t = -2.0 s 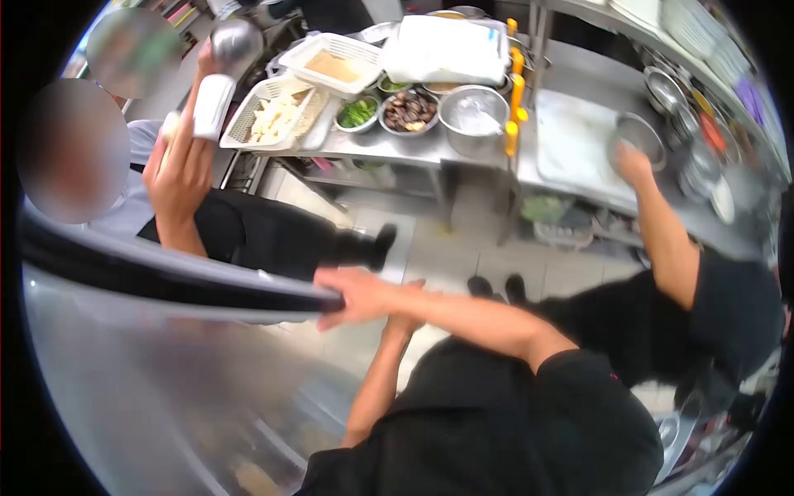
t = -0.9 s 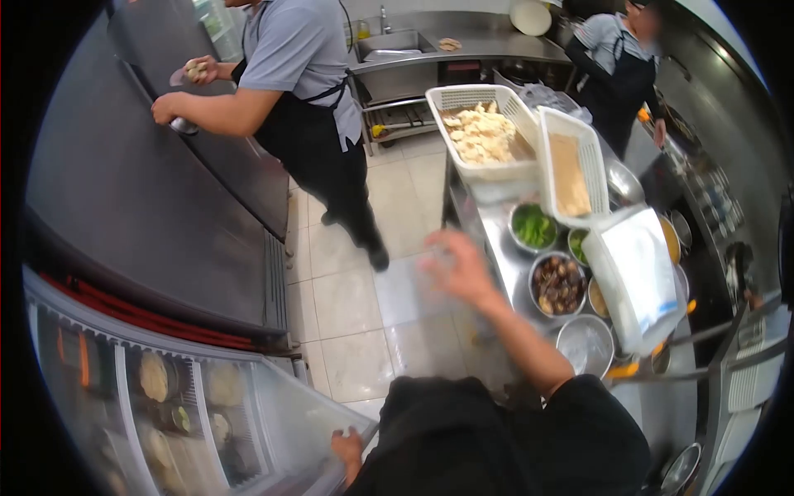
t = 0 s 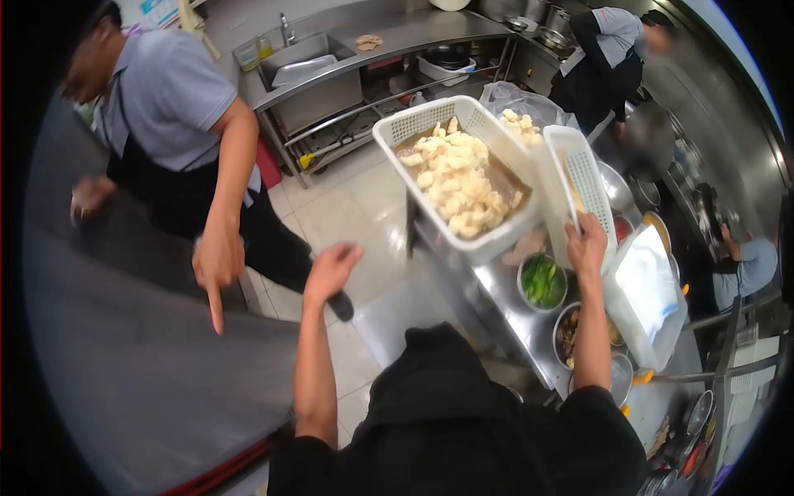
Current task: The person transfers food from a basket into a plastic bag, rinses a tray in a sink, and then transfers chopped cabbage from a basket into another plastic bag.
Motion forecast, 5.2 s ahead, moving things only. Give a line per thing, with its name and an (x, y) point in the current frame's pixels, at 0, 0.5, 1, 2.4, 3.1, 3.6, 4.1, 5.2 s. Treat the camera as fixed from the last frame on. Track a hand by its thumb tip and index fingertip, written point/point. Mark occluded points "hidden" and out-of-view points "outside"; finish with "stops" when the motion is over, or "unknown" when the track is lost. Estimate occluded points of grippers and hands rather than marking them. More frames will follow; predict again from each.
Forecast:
small white plastic basket: (578, 198) (452, 115) (365, 67) (419, 79) (451, 121) (433, 56) (345, 21) (360, 20)
tan paper liner sheet: (574, 196) (447, 132) (362, 82) (417, 107) (437, 154) (449, 182) stops
black trash bin with clear liner: hidden hidden hidden (439, 97) (464, 142) (452, 150) stops
left hand: (359, 251)/(353, 251) (372, 77)/(393, 92) (315, 66)/(329, 65) (402, 68)/(406, 61) (431, 122)/(459, 113) (410, 52)/(411, 40) (328, 24)/(331, 26) (404, 43)/(411, 48)
right hand: (571, 227)/(574, 213) (494, 162)/(479, 147) (382, 82)/(392, 63) (406, 83)/(419, 77) (457, 152)/(454, 156) (436, 151)/(434, 156) (388, 107)/(390, 109) (384, 72)/(394, 73)

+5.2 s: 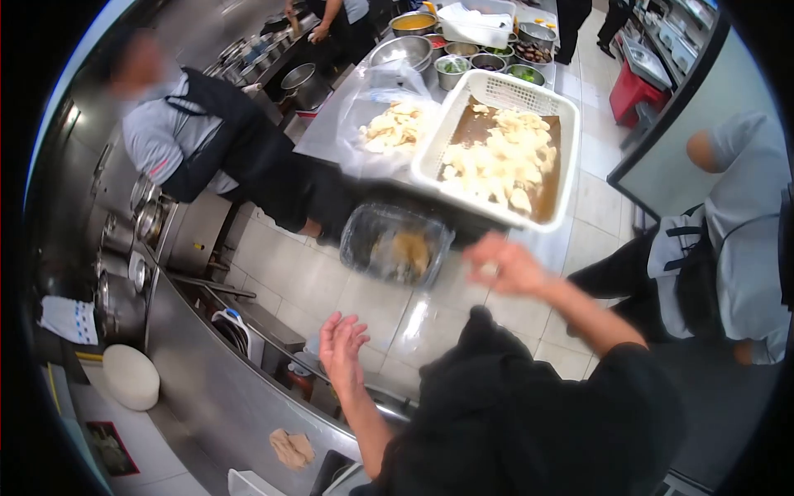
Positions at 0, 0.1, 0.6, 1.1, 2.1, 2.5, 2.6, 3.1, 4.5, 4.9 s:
clear plastic bag of pale food pieces: (390, 126) (390, 126) (390, 126) (390, 126) (392, 121) (392, 119) (394, 118) (392, 118) (395, 111) (396, 112)
pale battered food pieces: (502, 159) (502, 159) (502, 159) (502, 159) (502, 159) (502, 159) (502, 159) (499, 128) (499, 162) (492, 158)
left hand: (342, 327)/(337, 315) (348, 294)/(344, 286) (361, 195)/(350, 198) (346, 157)/(332, 166) (349, 140)/(346, 138) (353, 137)/(350, 135) (355, 135)/(353, 132) (355, 135)/(352, 132) (352, 116)/(348, 115) (366, 126)/(369, 122)
right hand: (475, 278)/(470, 258) (507, 210)/(497, 175) (488, 199)/(448, 169) (472, 186)/(447, 161) (467, 169)/(452, 146) (473, 173)/(454, 155) (471, 165)/(456, 151) (485, 102)/(484, 101) (498, 134)/(516, 109) (491, 144)/(495, 128)

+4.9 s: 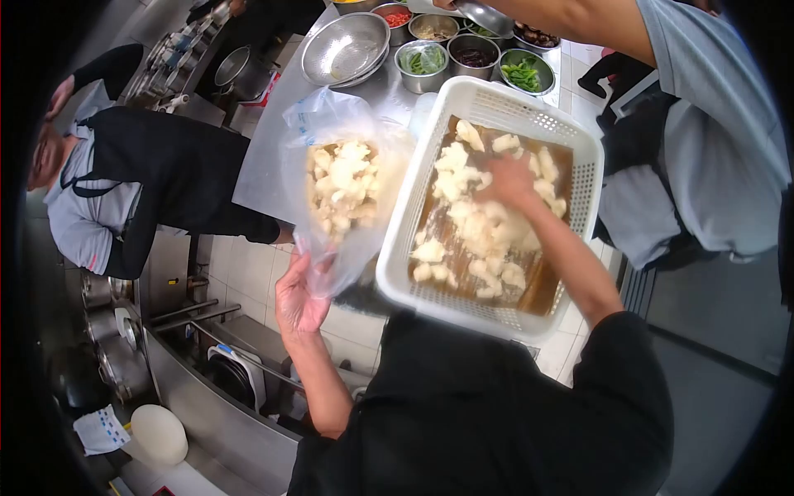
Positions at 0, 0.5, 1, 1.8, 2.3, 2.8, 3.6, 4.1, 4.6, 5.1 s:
clear plastic bag of pale food pieces: (342, 186) (345, 187) (335, 188) (341, 178) (340, 182) (330, 191) (320, 202) (321, 195) (323, 187) (302, 193)
pale battered food pieces: (481, 217) (488, 213) (483, 208) (487, 211) (492, 203) (488, 199) (482, 195) (502, 193) (413, 150) (308, 165)
left hand: (303, 258)/(306, 234) (300, 286)/(313, 272) (286, 273)/(292, 261) (260, 258)/(268, 254) (265, 265)/(275, 263) (272, 275)/(277, 266) (270, 277)/(273, 268) (269, 271)/(272, 258) (271, 259)/(277, 247) (251, 270)/(257, 253)
right hand: (481, 200)/(486, 168) (491, 214)/(494, 170) (481, 220)/(498, 181) (485, 228)/(487, 202) (470, 263)/(468, 207) (479, 259)/(469, 205) (487, 232)/(472, 200) (513, 191)/(498, 176) (430, 137)/(399, 134) (319, 169)/(332, 155)

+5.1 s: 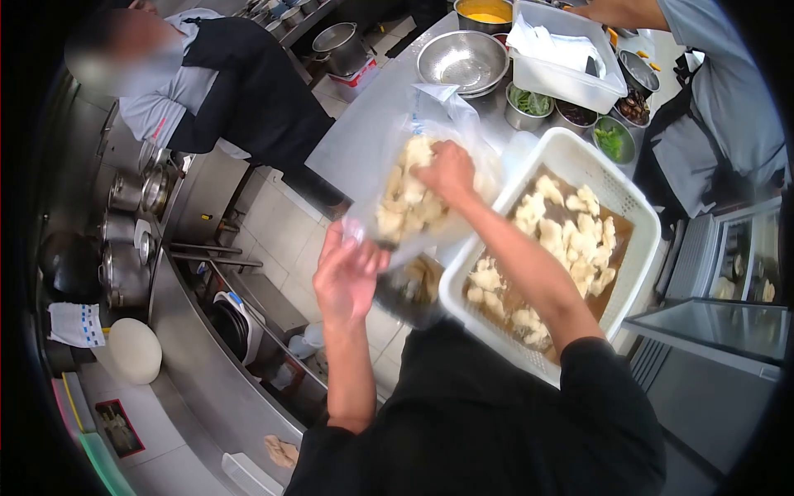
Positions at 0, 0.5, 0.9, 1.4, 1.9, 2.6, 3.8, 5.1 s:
clear plastic bag of pale food pieces: (419, 186) (431, 187) (441, 186) (435, 186) (427, 189) (417, 189) (455, 186) (433, 192)
pale battered food pieces: (422, 161) (417, 171) (417, 172) (403, 205) (585, 239) (433, 139) (590, 237) (590, 237)
left hand: (343, 239)/(354, 225) (356, 238)/(366, 220) (347, 232)/(363, 216) (354, 240)/(366, 225) (347, 239)/(361, 224) (351, 236)/(361, 223) (348, 237)/(361, 239) (348, 237)/(371, 224)
right hand: (419, 168)/(434, 159) (418, 190)/(425, 162) (425, 181)/(412, 162) (416, 211)/(421, 202) (416, 182)/(409, 151) (422, 150)/(428, 138) (504, 271)/(510, 223) (489, 201)/(489, 185)

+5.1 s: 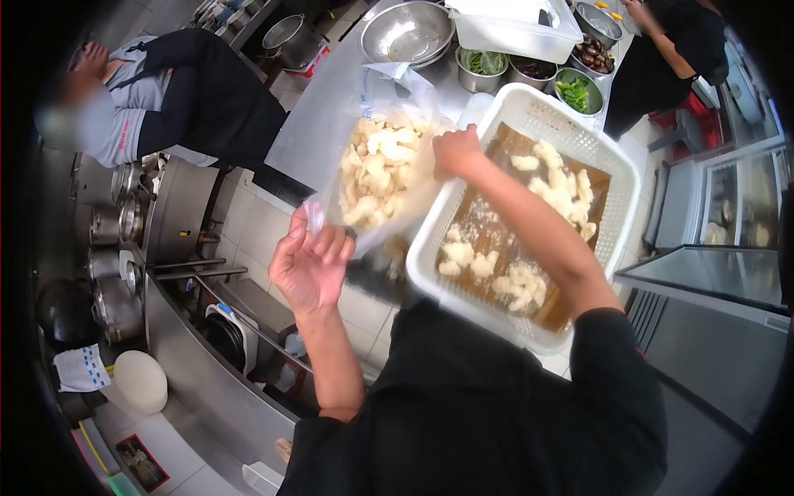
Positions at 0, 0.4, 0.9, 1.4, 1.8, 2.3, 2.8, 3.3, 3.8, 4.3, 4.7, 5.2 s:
pale battered food pieces: (558, 192) (558, 192) (558, 192) (558, 192) (546, 212) (543, 212) (541, 203) (559, 199) (457, 141) (361, 183) (371, 174) (365, 183)
left hand: (292, 230)/(313, 212) (269, 235)/(293, 209) (273, 240)/(291, 216) (277, 241)/(301, 214) (282, 238)/(309, 210) (282, 243)/(307, 214) (284, 247)/(309, 220) (291, 243)/(313, 218) (295, 242)/(316, 221) (286, 241)/(305, 220) (287, 239)/(309, 216) (286, 238)/(303, 212)
right hand: (448, 168)/(446, 152) (452, 163)/(449, 148) (450, 148)/(449, 135) (460, 143)/(456, 114) (523, 230)/(516, 191) (527, 224)/(525, 187) (531, 203)/(530, 166) (568, 170)/(557, 142) (446, 135)/(455, 119) (370, 202)/(365, 172) (389, 190)/(362, 169) (377, 199)/(356, 172)

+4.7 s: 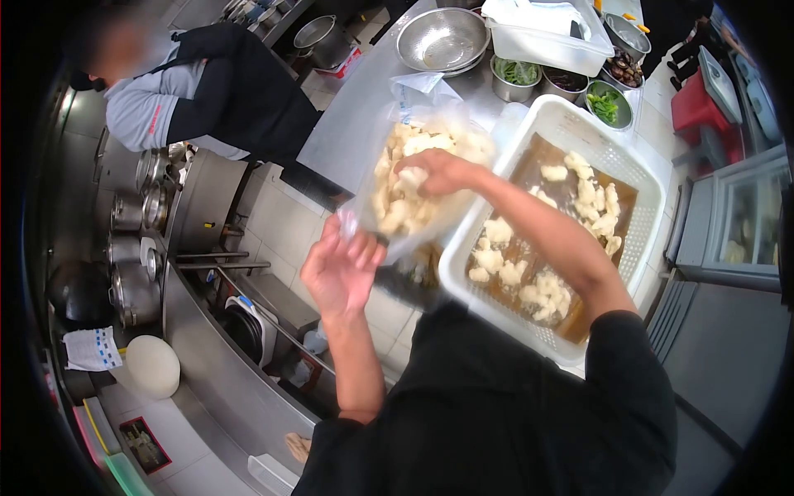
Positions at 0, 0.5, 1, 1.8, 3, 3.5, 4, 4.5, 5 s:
clear plastic bag of pale food pieces: (422, 171) (421, 173) (417, 176) (424, 189) (427, 180) (429, 179) (438, 176) (436, 175) (420, 176)
pale battered food pieces: (412, 177) (405, 186) (405, 185) (423, 171) (503, 253) (479, 175) (597, 243) (585, 238) (574, 175)
right hand: (424, 195)/(398, 172) (412, 203)/(392, 175) (416, 190)/(400, 176) (403, 188)/(403, 168) (506, 257)/(503, 236) (447, 159)/(451, 136) (552, 216)/(558, 156) (578, 246)/(578, 204) (566, 199)/(569, 164)

